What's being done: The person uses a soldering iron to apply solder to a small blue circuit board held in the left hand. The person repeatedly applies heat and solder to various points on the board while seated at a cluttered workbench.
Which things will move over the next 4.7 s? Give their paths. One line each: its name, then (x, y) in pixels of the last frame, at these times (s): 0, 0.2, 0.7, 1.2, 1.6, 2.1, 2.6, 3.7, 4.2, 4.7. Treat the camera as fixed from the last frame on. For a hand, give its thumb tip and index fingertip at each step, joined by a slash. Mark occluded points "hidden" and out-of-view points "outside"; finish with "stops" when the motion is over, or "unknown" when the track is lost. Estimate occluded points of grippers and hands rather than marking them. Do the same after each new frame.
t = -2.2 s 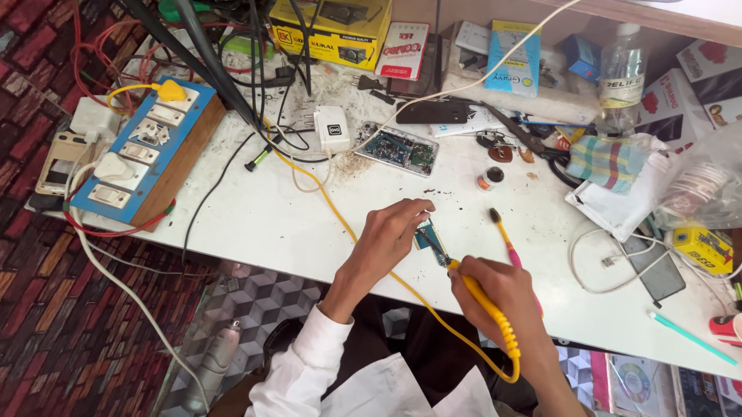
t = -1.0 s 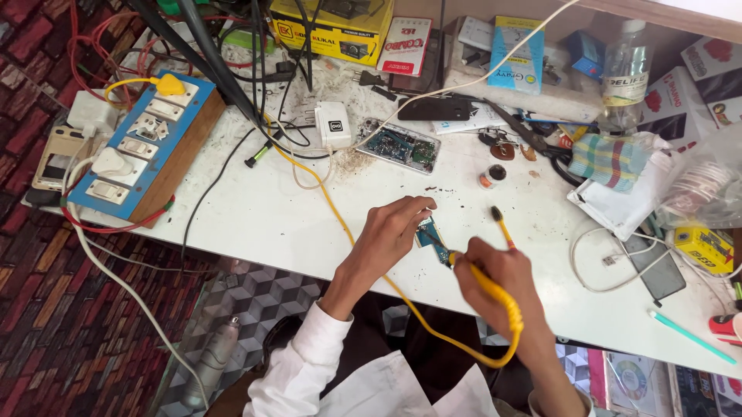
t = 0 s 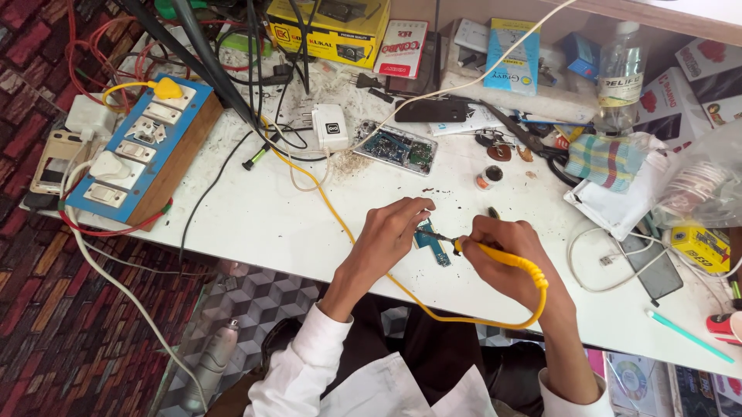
yellow soldering iron: (485, 250) (487, 242) (484, 248) (491, 251) (487, 252) (495, 264) (494, 265) (496, 249) stops
right hand: (465, 244)/(480, 251) (472, 230)/(486, 243) (462, 245)/(479, 251) (475, 241)/(489, 249) (471, 243)/(486, 252) (486, 257)/(498, 265) (482, 257)/(495, 267) (478, 249)/(495, 258) (488, 235)/(499, 251) (478, 241)/(492, 251)

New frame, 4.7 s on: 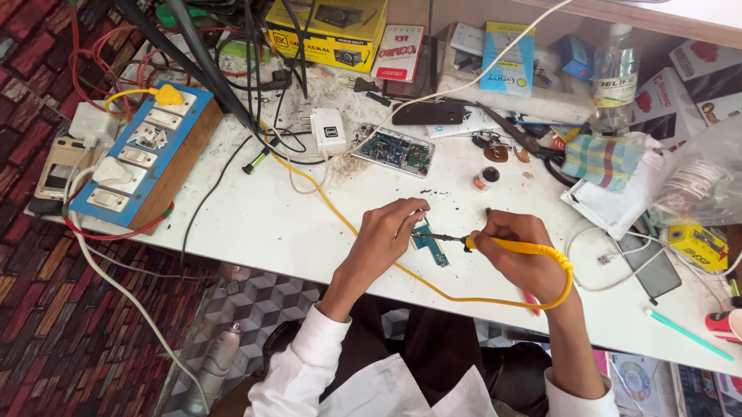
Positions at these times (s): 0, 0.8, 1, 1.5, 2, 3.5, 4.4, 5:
yellow soldering iron: (492, 242) (495, 238) (493, 242) (498, 245) (497, 246) (498, 255) stops
right hand: (474, 240)/(489, 250) (483, 233)/(498, 246) (479, 239)/(495, 248) (487, 239)/(500, 250) (481, 241)/(495, 251) (487, 247)/(495, 254) stops

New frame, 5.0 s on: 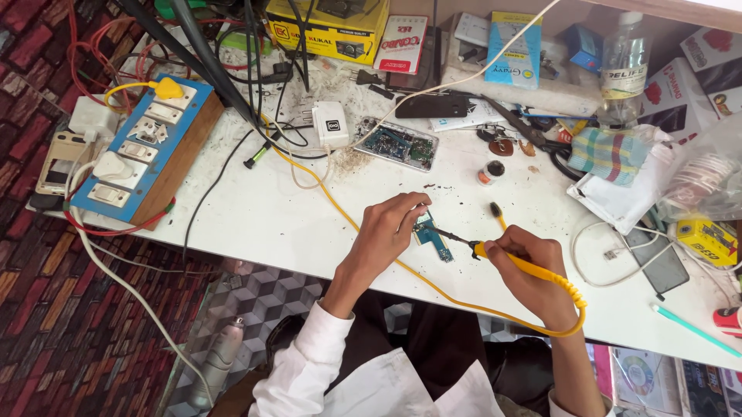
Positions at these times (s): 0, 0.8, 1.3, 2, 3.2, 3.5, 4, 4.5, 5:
yellow soldering iron: (501, 255) (502, 260) (502, 263) (502, 266) (504, 269) (501, 268) (507, 271) (485, 305) (467, 312)
right hand: (488, 246)/(497, 254) (491, 251)/(499, 259) (491, 254)/(498, 262) (491, 255)/(500, 265) (492, 259)/(500, 267) (489, 257)/(495, 266) (500, 260)/(504, 269) (482, 288)/(483, 300) (463, 299)/(465, 309)

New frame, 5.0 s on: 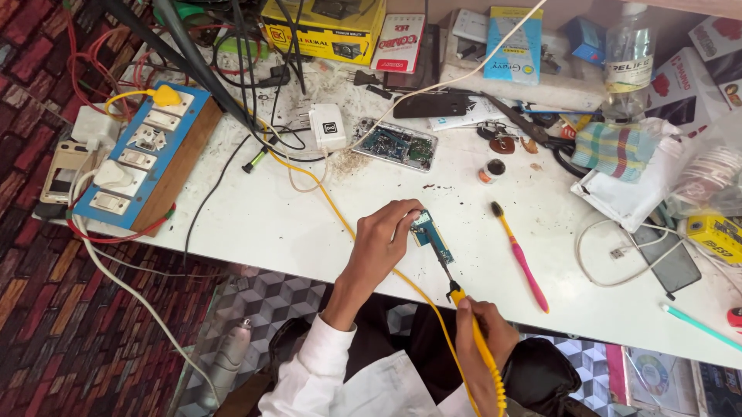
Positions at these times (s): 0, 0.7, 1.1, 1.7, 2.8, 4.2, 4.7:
yellow soldering iron: (468, 315) (437, 328) (456, 336) (463, 314) (475, 319) (487, 300) (487, 300)
right hand: (463, 302)/(466, 311) (431, 315)/(436, 312) (448, 321)/(454, 330) (456, 300)/(461, 308) (469, 301)/(473, 312) (480, 283)/(481, 293) (480, 285)/(481, 296)

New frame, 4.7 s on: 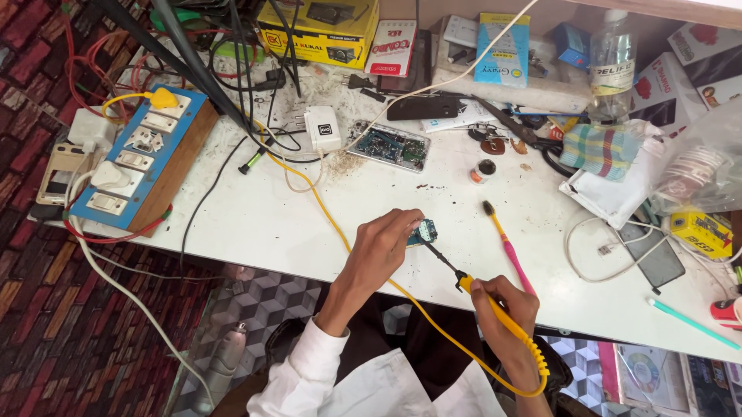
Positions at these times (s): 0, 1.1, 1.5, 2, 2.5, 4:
yellow soldering iron: (483, 297) (482, 263) (482, 258) (480, 257) (482, 243) (483, 229)
right hand: (476, 282)/(478, 293) (472, 252)/(488, 268) (469, 249)/(482, 262) (461, 252)/(480, 263) (469, 236)/(488, 245) (463, 229)/(479, 237)

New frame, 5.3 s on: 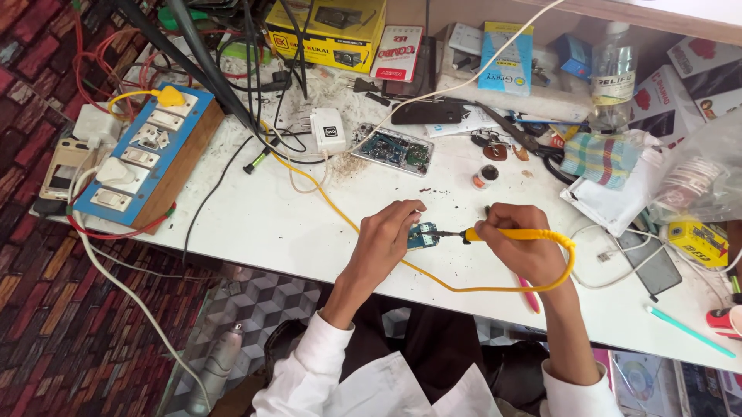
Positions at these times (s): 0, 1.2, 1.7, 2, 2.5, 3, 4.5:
yellow soldering iron: (490, 234) (479, 221) (481, 230) (483, 228) (502, 246) (498, 257) (490, 267)
left hand: (416, 215)/(422, 206) (416, 215)/(422, 207) (415, 215)/(421, 207) (415, 217)/(421, 207) (415, 216)/(421, 207) (410, 218)/(416, 209) (394, 222)/(400, 212)
right hand: (481, 228)/(493, 240) (461, 220)/(477, 228) (462, 233)/(476, 240) (465, 223)/(477, 234) (488, 237)/(502, 249) (484, 248)/(496, 258) (475, 259)/(484, 268)

